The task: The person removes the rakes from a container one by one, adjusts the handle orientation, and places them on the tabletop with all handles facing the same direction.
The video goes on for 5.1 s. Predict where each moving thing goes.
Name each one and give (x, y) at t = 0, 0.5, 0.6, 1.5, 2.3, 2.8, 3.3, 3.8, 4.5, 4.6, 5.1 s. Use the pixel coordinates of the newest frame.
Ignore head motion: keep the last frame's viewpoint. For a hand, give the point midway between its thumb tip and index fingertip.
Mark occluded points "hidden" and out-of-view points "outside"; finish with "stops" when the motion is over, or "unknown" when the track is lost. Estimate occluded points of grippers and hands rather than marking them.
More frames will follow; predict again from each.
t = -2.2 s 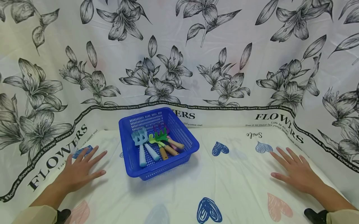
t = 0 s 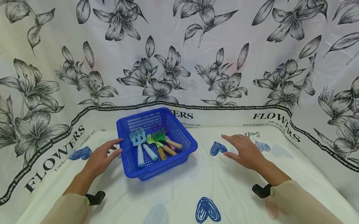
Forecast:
dark green rake with pale wooden handle: (168, 141) (168, 141) (168, 141) (168, 141) (168, 141) (168, 141) (165, 138) (167, 137) (168, 133) (169, 131) (186, 120)
right hand: (220, 146) (204, 142) (201, 140) (175, 130) (163, 135) (159, 145) (160, 141) (163, 135) (173, 131) (175, 129) (192, 122)

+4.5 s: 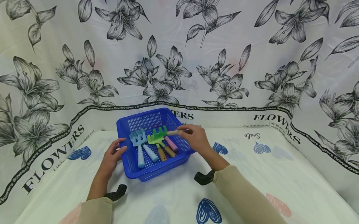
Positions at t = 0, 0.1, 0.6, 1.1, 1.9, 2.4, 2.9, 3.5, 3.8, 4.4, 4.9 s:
dark green rake with pale wooden handle: (169, 133) (171, 131) (188, 121) (200, 124) (207, 136) (202, 137) (199, 140) stops
right hand: (174, 131) (177, 129) (194, 123) (204, 126) (208, 137) (202, 144) (199, 149) (199, 148) (199, 143) (194, 131) (179, 129)

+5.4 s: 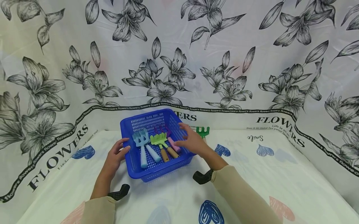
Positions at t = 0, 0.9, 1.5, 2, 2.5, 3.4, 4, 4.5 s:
lime green rake with wooden handle: (167, 147) (167, 147) (167, 146) (167, 144) (167, 141) (171, 129) (190, 120) (208, 126)
right hand: (173, 133) (161, 151) (161, 150) (163, 145) (166, 142) (176, 132) (196, 129) (210, 135)

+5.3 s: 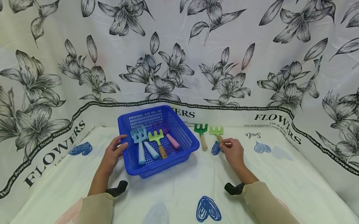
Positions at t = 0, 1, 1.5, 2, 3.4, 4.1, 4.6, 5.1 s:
right hand: (218, 144) (218, 147) (218, 147) (216, 137) (172, 128) (163, 140) (161, 147) (163, 137)

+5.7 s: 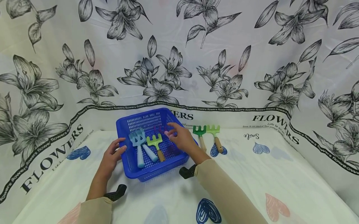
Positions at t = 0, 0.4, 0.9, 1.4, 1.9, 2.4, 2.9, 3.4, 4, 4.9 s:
purple rake with pink handle: (167, 133) (166, 134) (166, 133) (166, 132) (167, 129) (170, 130) (195, 119) (212, 128) (228, 135) (230, 138)
right hand: (163, 130) (165, 135) (166, 135) (165, 132) (167, 131) (179, 132) (206, 125) (222, 133) (239, 141) (240, 150)

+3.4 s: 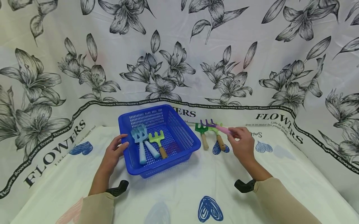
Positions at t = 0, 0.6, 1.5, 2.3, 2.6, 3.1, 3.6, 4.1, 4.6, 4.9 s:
purple rake with pink handle: (218, 127) (235, 134) (237, 137) (233, 136) stops
right hand: (226, 132) (242, 139) (243, 149) (240, 150) (235, 141) (215, 135) (189, 135) (171, 139) (161, 139) (156, 143)

